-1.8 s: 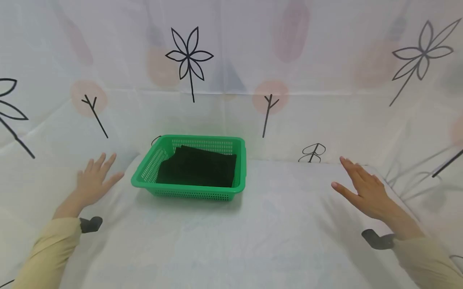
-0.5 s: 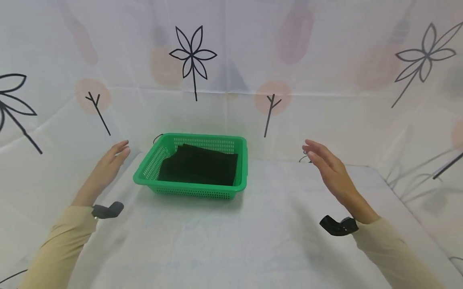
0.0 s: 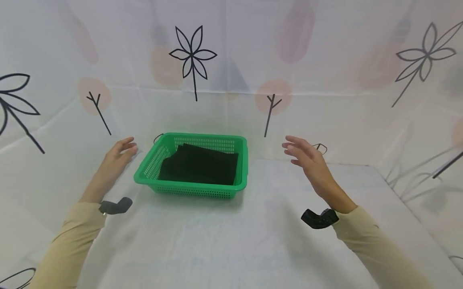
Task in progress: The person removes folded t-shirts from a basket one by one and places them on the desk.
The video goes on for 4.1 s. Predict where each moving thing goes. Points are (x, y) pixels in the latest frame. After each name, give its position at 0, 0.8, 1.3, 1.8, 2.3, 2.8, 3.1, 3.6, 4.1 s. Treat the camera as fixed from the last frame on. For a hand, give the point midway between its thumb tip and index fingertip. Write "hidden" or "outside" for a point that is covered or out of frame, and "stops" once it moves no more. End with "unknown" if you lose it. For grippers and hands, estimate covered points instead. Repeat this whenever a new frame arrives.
left hand: (139, 142) (154, 144) (158, 145) (167, 147) (172, 149) (174, 152) (175, 153) stops
right hand: (294, 143) (268, 142) (256, 145) (240, 148) (233, 150) (227, 153) (227, 153) (226, 158) (226, 160)

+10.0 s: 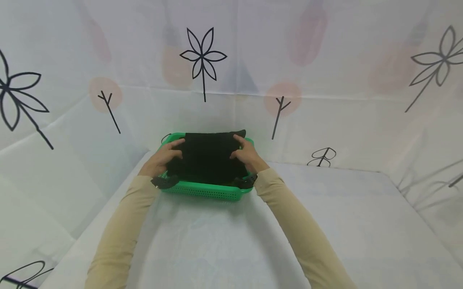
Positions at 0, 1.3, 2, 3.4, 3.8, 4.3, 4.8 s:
folded black t-shirt: (208, 157) (215, 152) (224, 151) (259, 156) (271, 157) (286, 159) (300, 162)
left hand: (189, 148) (190, 144) (197, 145) (228, 149) (239, 150) (254, 151) (269, 154)
right hand: (239, 146) (248, 140) (261, 140) (301, 145) (314, 146) (329, 148) (343, 152)

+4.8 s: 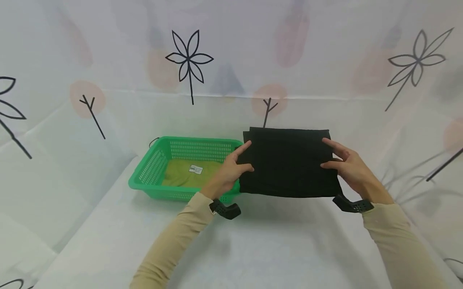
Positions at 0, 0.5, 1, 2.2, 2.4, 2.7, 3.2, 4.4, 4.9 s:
folded black t-shirt: (289, 162) (298, 167) (301, 172) (298, 184) (297, 185) stops
left hand: (258, 155) (268, 159) (276, 165) (277, 177) (276, 178) (274, 180) (272, 183) stops
right hand: (328, 151) (336, 154) (338, 160) (332, 172) (331, 173) (329, 176) (329, 181) (331, 186) (335, 187)

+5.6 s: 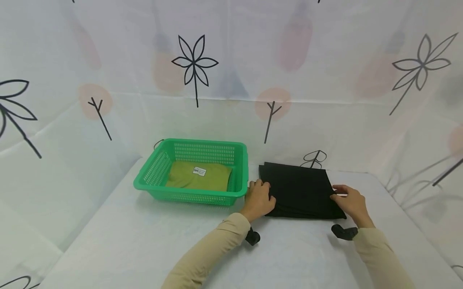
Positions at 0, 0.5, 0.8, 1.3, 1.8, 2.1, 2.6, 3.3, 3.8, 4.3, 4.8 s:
left hand: (278, 192) (282, 195) (284, 200) (285, 198) (283, 196) (278, 193) (259, 183) (233, 174) (209, 165) (197, 156) (189, 149)
right hand: (341, 192) (339, 185) (337, 184) (332, 183) (323, 180) (319, 178) (307, 176) (292, 172) (276, 167) (261, 157) (250, 154)

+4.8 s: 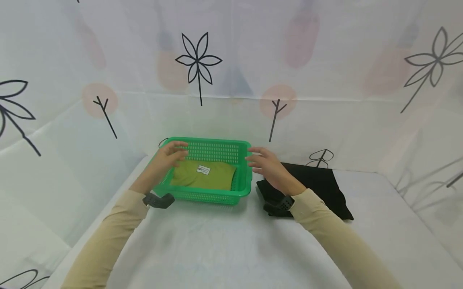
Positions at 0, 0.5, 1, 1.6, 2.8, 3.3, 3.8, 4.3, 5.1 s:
left hand: (193, 148) (191, 154) (188, 150) (186, 149) (190, 163) (189, 165) (193, 165) stops
right hand: (254, 154) (241, 156) (236, 158) (232, 158) (231, 166) (229, 168) stops

